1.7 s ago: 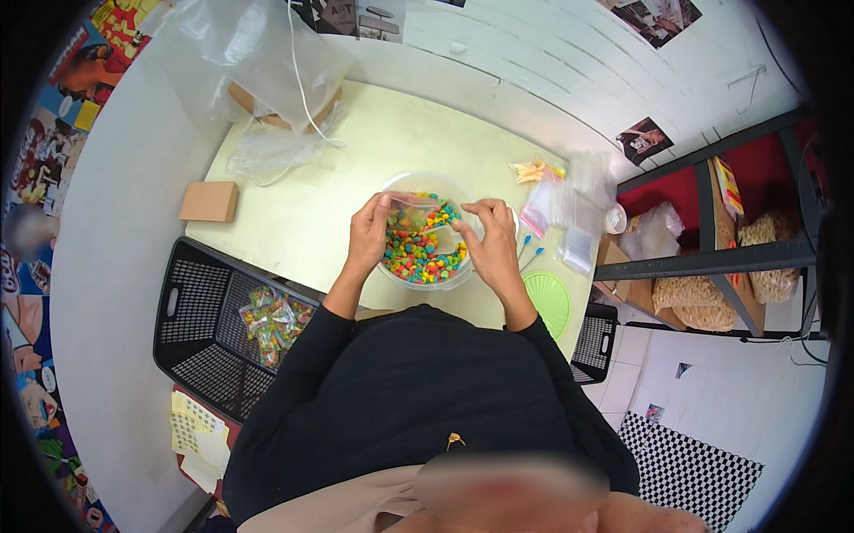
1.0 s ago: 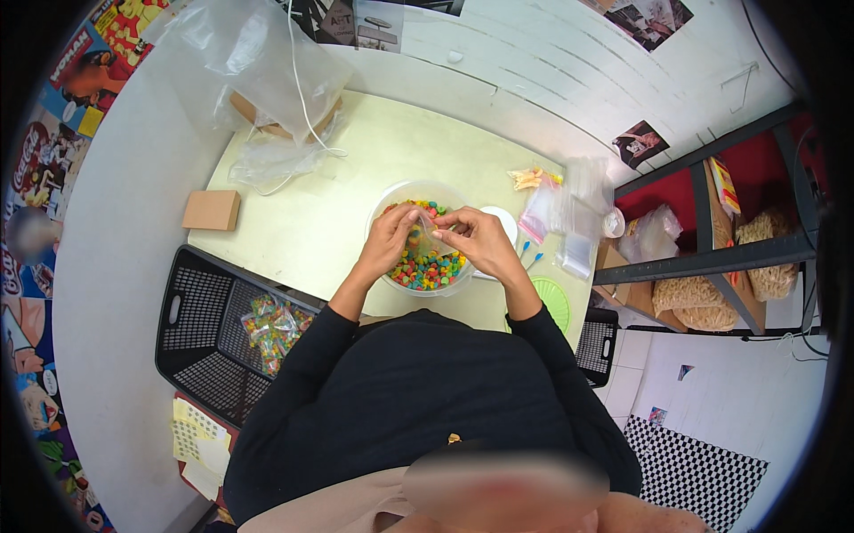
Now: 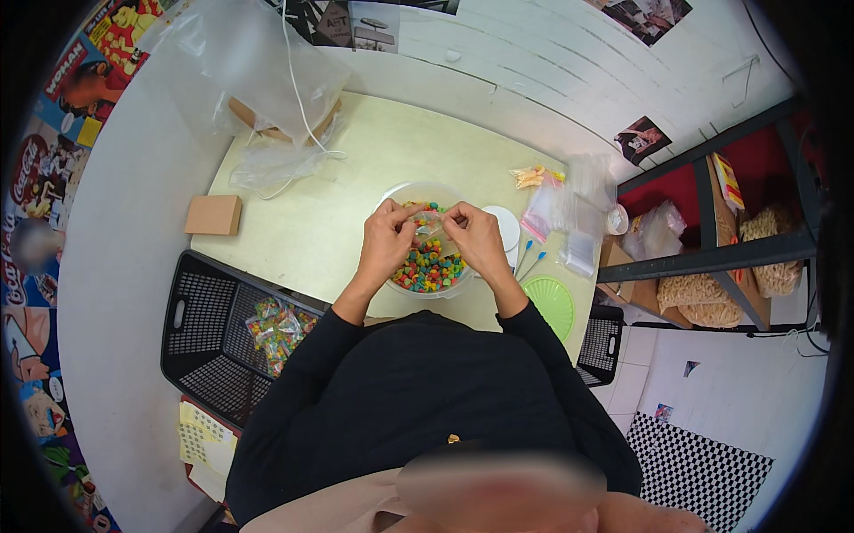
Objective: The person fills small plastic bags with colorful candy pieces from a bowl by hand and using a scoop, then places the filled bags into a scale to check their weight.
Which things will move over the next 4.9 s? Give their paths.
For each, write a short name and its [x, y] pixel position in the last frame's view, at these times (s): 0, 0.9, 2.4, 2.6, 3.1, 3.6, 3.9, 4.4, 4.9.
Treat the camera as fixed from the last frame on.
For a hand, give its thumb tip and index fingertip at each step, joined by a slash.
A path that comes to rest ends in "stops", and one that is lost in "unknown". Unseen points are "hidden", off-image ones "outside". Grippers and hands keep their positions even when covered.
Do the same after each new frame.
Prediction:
small clear zip bag: [426, 223] [401, 215] [418, 219] [420, 220] [411, 217] [401, 217] stops
clear plastic scoop: [446, 243] [449, 243] [465, 209] [462, 208] [475, 206] [451, 243] [442, 245] stops
left hand: [409, 223]/[424, 204] [392, 213]/[390, 194] [414, 215]/[416, 205] [419, 219]/[420, 206] [407, 215]/[406, 202] [390, 212]/[394, 201] stops
right hand: [443, 218]/[447, 221] [470, 224]/[466, 223] [517, 184]/[507, 186] [496, 187]/[491, 185] [497, 205]/[499, 194] [468, 223]/[466, 219] [464, 221]/[461, 222] [455, 223]/[449, 226] [468, 214]/[460, 215]

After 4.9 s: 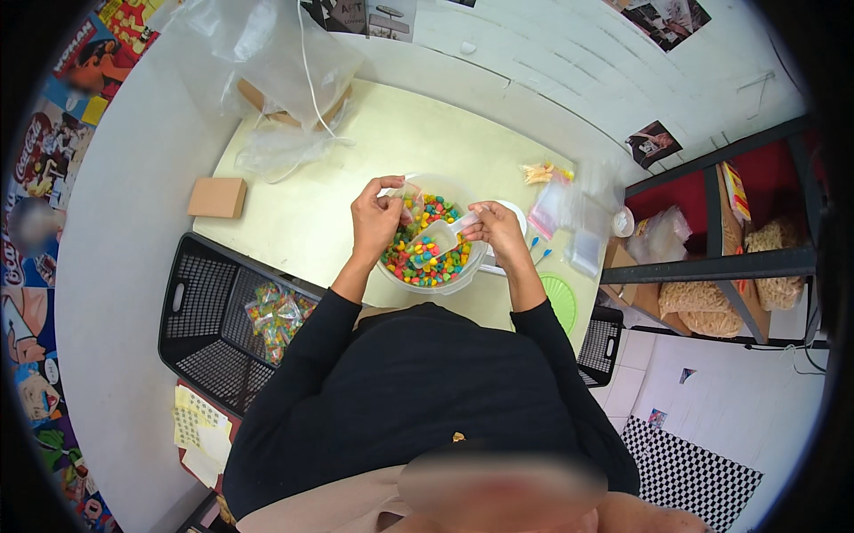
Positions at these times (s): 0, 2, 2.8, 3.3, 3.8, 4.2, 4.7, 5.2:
small clear zip bag: [408, 204] [398, 209] [409, 212] [428, 227] [448, 232] [537, 212] [499, 219] [495, 219]
clear plastic scoop: [442, 236] [445, 239] [489, 200] [444, 221] stops
left hand: [397, 200]/[400, 188] [391, 206]/[397, 192] [403, 209]/[412, 197] [420, 219]/[431, 212] [439, 224]/[441, 213] [416, 217]/[413, 205] [412, 239]/[404, 224] [422, 214]/[412, 201]
right hand: [477, 207]/[469, 208] [480, 210]/[472, 212] [523, 188]/[518, 185] [449, 227]/[447, 215] [471, 233]/[480, 224] [554, 211]/[561, 213] [517, 229]/[530, 224] [521, 239]/[531, 233]

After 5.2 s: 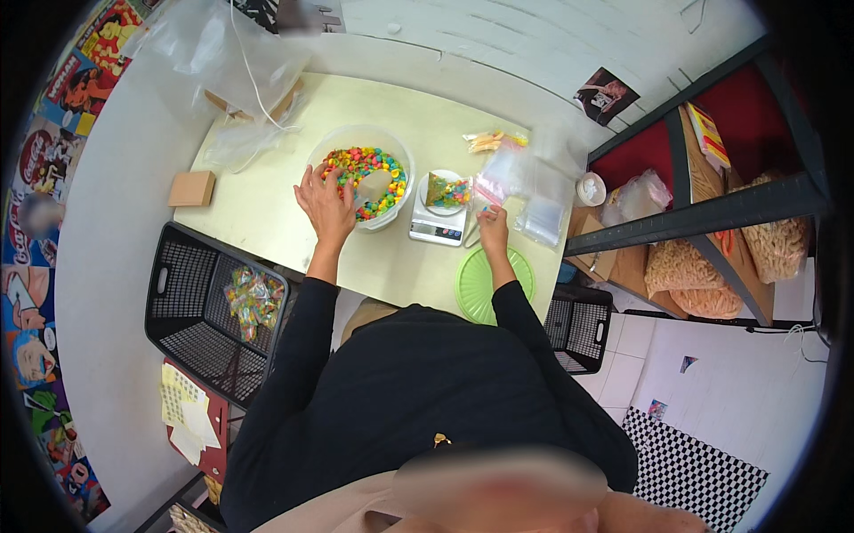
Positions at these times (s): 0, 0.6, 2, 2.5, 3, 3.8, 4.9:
small clear zip bag: [450, 192] [450, 227] [418, 270] [455, 198] [455, 184] [451, 189] [427, 253]
left hand: [350, 182]/[342, 171] [433, 225]/[426, 198] [416, 266]/[415, 264] [392, 251]/[391, 246] [375, 259]/[375, 254] [330, 241]/[342, 257] [430, 301]/[463, 237]
right hand: [477, 211]/[491, 206] [467, 220]/[463, 217] [425, 275]/[426, 261] [476, 195]/[472, 198] [476, 186]/[472, 188] [502, 227]/[501, 225] [449, 241]/[443, 236]

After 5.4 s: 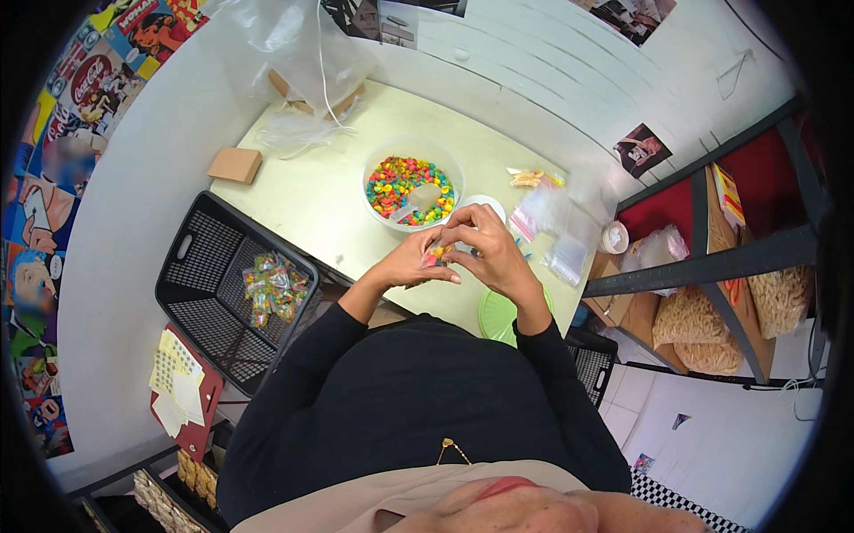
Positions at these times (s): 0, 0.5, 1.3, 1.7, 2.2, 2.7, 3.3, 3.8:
small clear zip bag: [434, 256] [412, 237] [361, 212] [370, 218] [374, 216] [388, 186] [422, 183] [413, 183]
clear plastic scoop: [418, 201] [418, 201] [427, 198] [443, 187] [432, 200] [446, 176] [434, 158] [435, 184]
left hand: [458, 284]/[463, 239] [429, 260]/[428, 226] [370, 216]/[369, 189] [378, 219]/[377, 195] [382, 219]/[381, 196] [393, 186]/[379, 159] [425, 181]/[416, 157] [421, 183]/[413, 158]
right hand: [450, 258]/[449, 244] [424, 242]/[422, 231] [418, 225]/[405, 219] [436, 183]/[442, 178] [451, 177]/[448, 181] [490, 158]/[479, 157] [443, 141]/[449, 138] [441, 173]/[442, 161]

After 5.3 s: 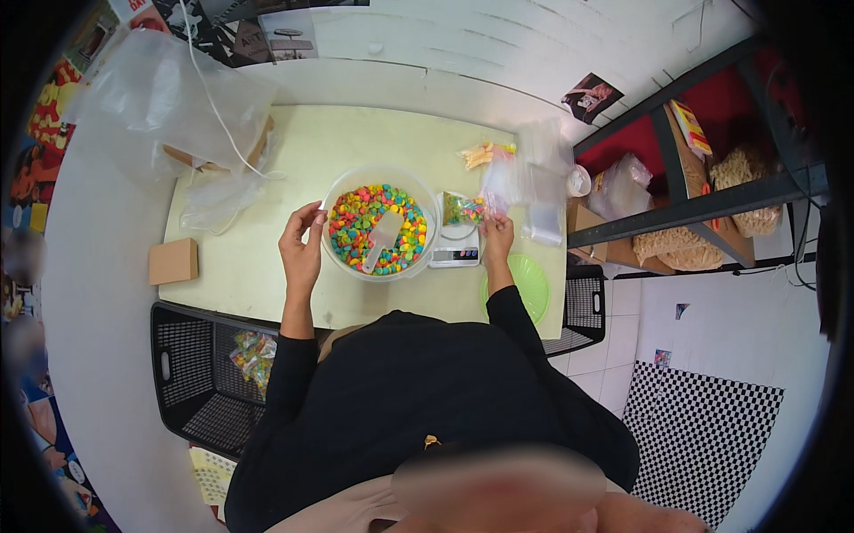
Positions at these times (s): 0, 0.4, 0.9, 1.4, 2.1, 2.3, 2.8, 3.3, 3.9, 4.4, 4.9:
small clear zip bag: [467, 211] [467, 212] [479, 209] [437, 226] [429, 231] [428, 231] [416, 235] [412, 241] stops
left hand: [320, 216]/[319, 204] [316, 218]/[313, 207] [325, 213]/[325, 202] [439, 209]/[436, 185] [410, 220]/[406, 213] [411, 223]/[402, 217] [410, 224]/[402, 218] [409, 230]/[405, 225] [400, 227]/[394, 223] stops
right hand: [486, 212]/[494, 213] [494, 220]/[501, 222] [492, 214]/[501, 208] [463, 206]/[467, 186] [446, 212]/[457, 183] [445, 212]/[456, 182] [438, 217]/[444, 184] [424, 227]/[424, 194] [436, 224]/[444, 187] [428, 229]/[430, 189] [428, 230]/[424, 194]

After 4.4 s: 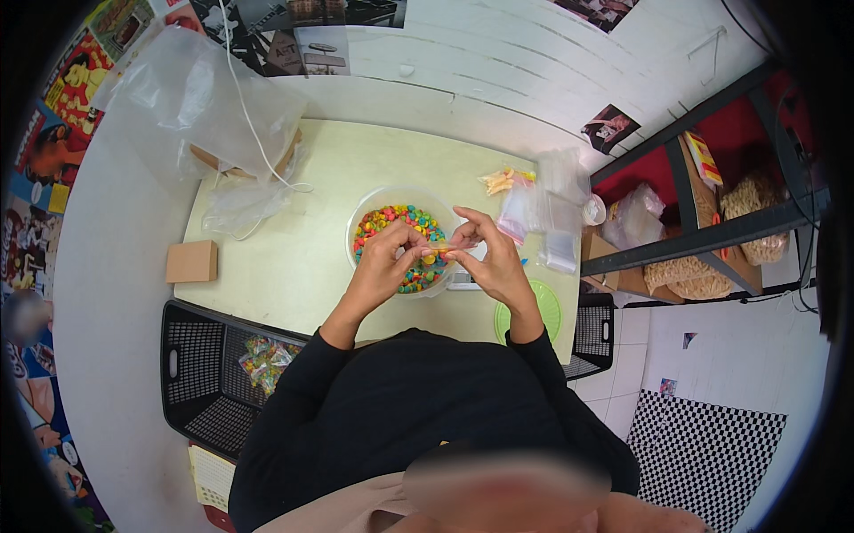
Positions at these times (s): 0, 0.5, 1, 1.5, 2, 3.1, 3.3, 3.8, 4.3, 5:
right hand: [452, 251]/[457, 213] [452, 252]/[451, 218] [450, 253]/[448, 222] [460, 249]/[466, 216] [448, 256]/[452, 221] [448, 257]/[451, 215] [450, 258]/[451, 222] [446, 258]/[448, 229] [458, 257]/[462, 249] [455, 263]/[460, 256]

